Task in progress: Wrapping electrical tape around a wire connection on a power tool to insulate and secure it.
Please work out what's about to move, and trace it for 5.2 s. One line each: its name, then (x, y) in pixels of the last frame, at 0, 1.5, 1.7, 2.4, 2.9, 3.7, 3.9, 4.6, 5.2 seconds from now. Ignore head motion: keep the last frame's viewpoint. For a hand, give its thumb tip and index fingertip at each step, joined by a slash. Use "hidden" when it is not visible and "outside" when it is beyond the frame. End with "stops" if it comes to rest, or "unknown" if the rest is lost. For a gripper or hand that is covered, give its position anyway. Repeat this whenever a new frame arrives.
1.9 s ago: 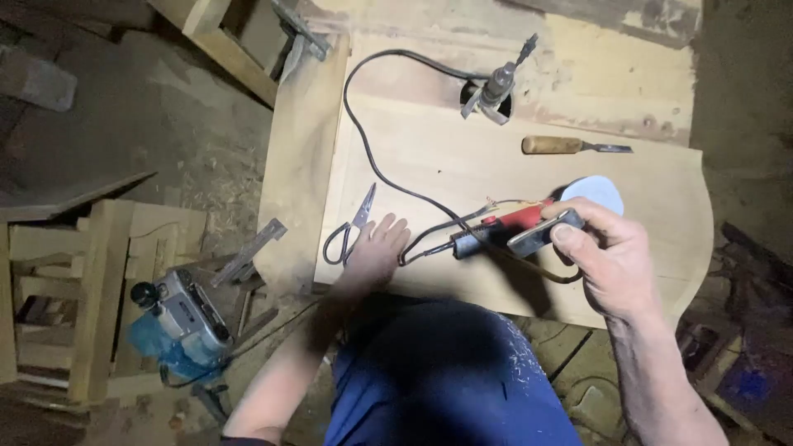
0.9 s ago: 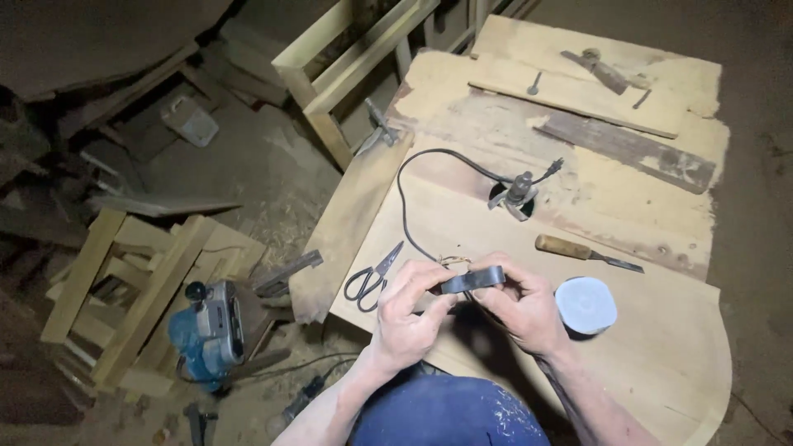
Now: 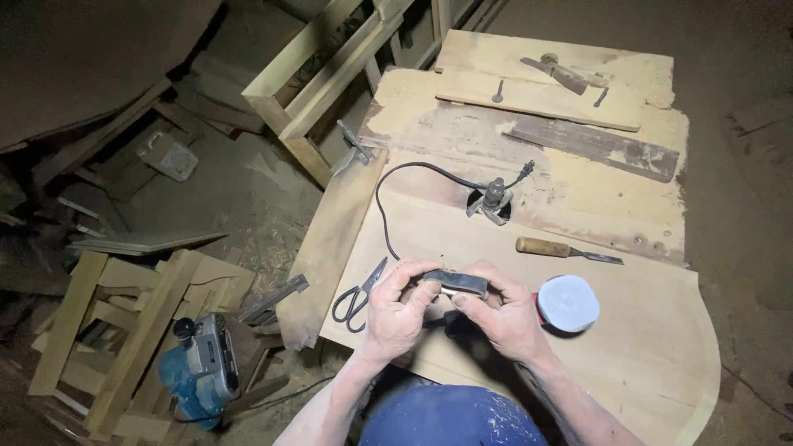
left hand: (438, 282)/(439, 267) (455, 289)/(470, 277) (453, 291)/(467, 286) (448, 305)/(458, 295) (447, 307)/(456, 295) (447, 305)/(452, 297) (449, 304)/(457, 293) (451, 302)/(454, 288) (448, 304)/(449, 291)
right hand: (453, 297)/(455, 282) (462, 296)/(466, 302) (464, 297)/(463, 302) (459, 310)/(460, 303) stops

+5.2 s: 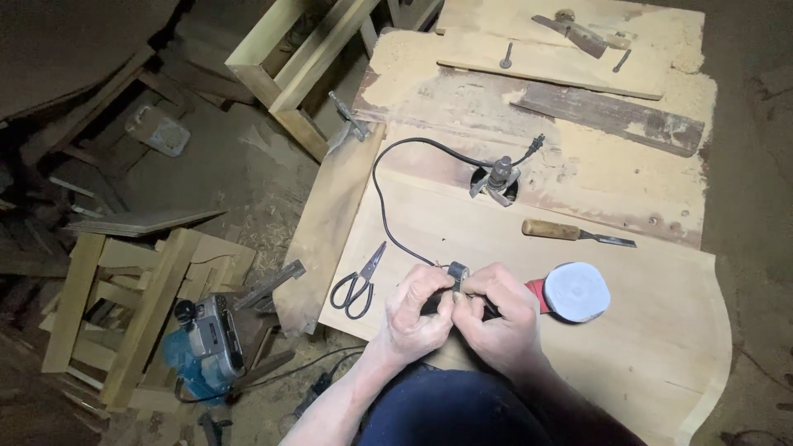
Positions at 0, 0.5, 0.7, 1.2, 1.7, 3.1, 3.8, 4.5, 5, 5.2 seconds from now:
roll of black electrical tape: (456, 274) (464, 274) (461, 274) (461, 275) (463, 274) (464, 274) (471, 273) (456, 275) (458, 283) (459, 303)
left hand: (448, 293)/(448, 282) (455, 295)/(455, 291) (454, 290)/(453, 270) (454, 293)/(455, 279) (456, 294)/(457, 281) (460, 295)/(456, 284) (464, 287)/(468, 274) (454, 287)/(452, 281) (452, 295)/(456, 298) (441, 278)/(465, 272)
right hand: (461, 301)/(461, 294) (469, 302)/(466, 295) (468, 301)/(466, 294) (468, 307)/(463, 296) (468, 305)/(464, 297) (470, 305)/(468, 297) (477, 301)/(474, 295) (467, 298)/(463, 290) (463, 294)/(460, 293) (462, 305)/(458, 306)

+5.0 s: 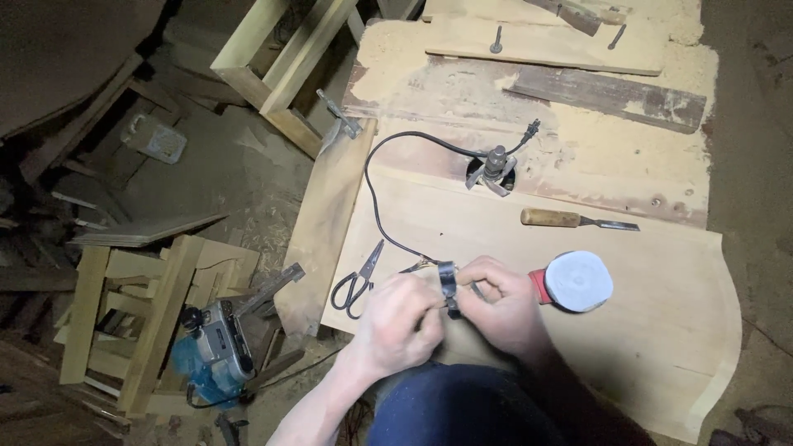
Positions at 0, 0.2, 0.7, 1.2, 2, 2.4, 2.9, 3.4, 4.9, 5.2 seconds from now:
roll of black electrical tape: (447, 282) (448, 304) (447, 351) (465, 328) (464, 314) (471, 317) (486, 317) (469, 329) (490, 274) (482, 276)
black power cord with plug and spliced wires: (395, 243) (395, 243) (395, 243) (418, 244) (417, 244) (415, 244) (416, 249) (411, 243) (414, 235) (414, 242)
left hand: (438, 298)/(443, 300) (426, 282)/(449, 274) (435, 326)/(455, 319) (471, 307)/(486, 294) (467, 292)/(479, 288) (474, 299)/(486, 292) (458, 356)/(465, 350) (477, 302)/(484, 282) (477, 284)/(483, 273) (488, 290)/(485, 248)
right hand: (457, 291)/(453, 291) (455, 304)/(449, 305) (496, 299)/(481, 268) (498, 293)/(488, 293) (490, 312)/(481, 294) (484, 304)/(481, 305) (497, 306)/(496, 302) (486, 326)/(490, 327) (503, 280)/(505, 296) (497, 300)/(492, 282)

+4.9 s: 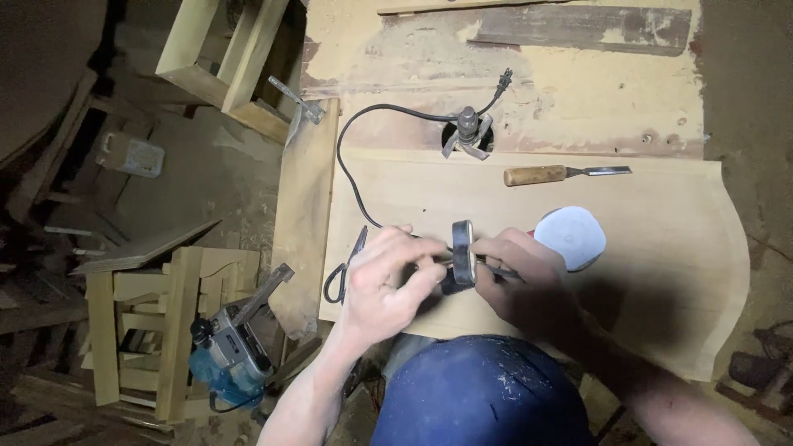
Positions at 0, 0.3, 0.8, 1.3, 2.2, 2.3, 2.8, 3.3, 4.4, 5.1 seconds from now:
roll of black electrical tape: (462, 253) (458, 254) (469, 285) (474, 280) (465, 259) (463, 259) (464, 254) (470, 247) (461, 291) (457, 297)
left hand: (448, 267)/(452, 254) (465, 268)/(457, 223) (470, 295)/(467, 293) (461, 278)/(462, 256) (455, 274)/(460, 276) (452, 282)/(455, 274) (472, 278)/(461, 237) (486, 266)/(469, 233) (454, 305)/(457, 300) (449, 281)/(456, 278)
right hand: (480, 255)/(483, 272) (479, 275)/(470, 258) (481, 273)/(468, 264) (473, 280)/(467, 273) (476, 279)/(474, 266) (480, 286)/(472, 276) (481, 282)/(477, 267) (472, 255)/(492, 274) (461, 294)/(461, 291) (473, 312)/(466, 288)

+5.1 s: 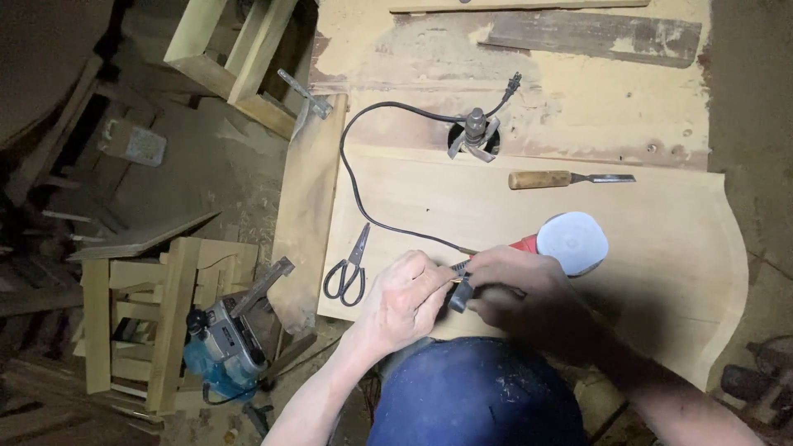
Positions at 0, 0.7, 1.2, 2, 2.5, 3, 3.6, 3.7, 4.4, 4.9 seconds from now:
roll of black electrical tape: (461, 295) (459, 266) (442, 265) (467, 282) (480, 313) (461, 276) (454, 271) (449, 273) (418, 264) (432, 296)
left hand: (454, 278)/(461, 276) (458, 285)/(459, 283) (461, 266)/(456, 253) (446, 285)/(449, 274) (444, 299)/(459, 298) (443, 292)/(436, 309) (438, 284)/(439, 283) (451, 291)/(444, 267) (427, 269)/(432, 260) (426, 302)/(437, 291)
right hand: (477, 310)/(470, 287) (470, 275)/(479, 284) (470, 280)/(481, 291) (470, 273)/(455, 263) (484, 315)/(457, 315) (458, 291)/(467, 273) (458, 281)/(471, 297) (456, 282)/(468, 294) (455, 287)/(461, 290) (464, 281)/(443, 278)

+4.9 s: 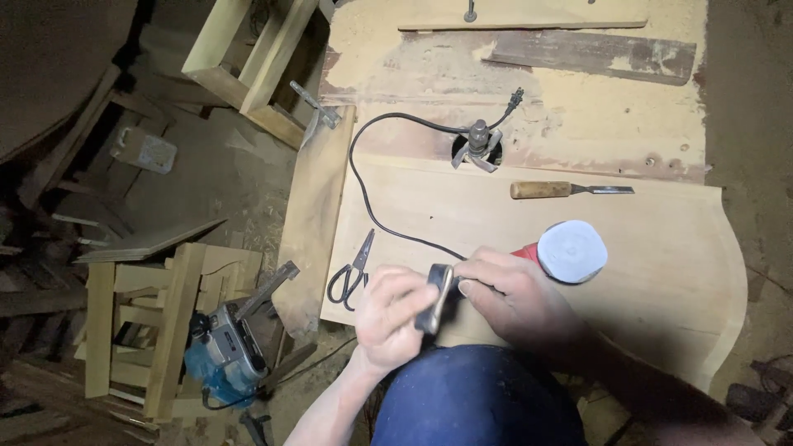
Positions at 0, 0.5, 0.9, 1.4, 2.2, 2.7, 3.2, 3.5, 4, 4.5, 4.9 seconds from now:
roll of black electrical tape: (435, 299) (450, 307) (453, 275) (449, 271) (417, 267) (452, 307) (482, 293) (476, 266) (469, 270) (443, 244) (444, 238)
left hand: (429, 305)/(440, 293) (438, 292)/(446, 283) (448, 288)/(449, 286) (445, 294)/(444, 306) (438, 263)/(437, 262) (465, 310)/(462, 298) (445, 306)/(446, 302) (462, 271)/(472, 250) (464, 262)/(478, 246) (460, 250)/(464, 228) (455, 247)/(464, 226)
right hand: (466, 286)/(446, 283) (479, 292)/(447, 280) (469, 307)/(457, 305) (458, 285)/(458, 274) (459, 285)/(452, 274) (469, 289)/(463, 284) (477, 309)/(473, 294) (472, 297)/(470, 301) (470, 302)/(478, 311) (475, 294)/(495, 303) (487, 317)/(484, 310)

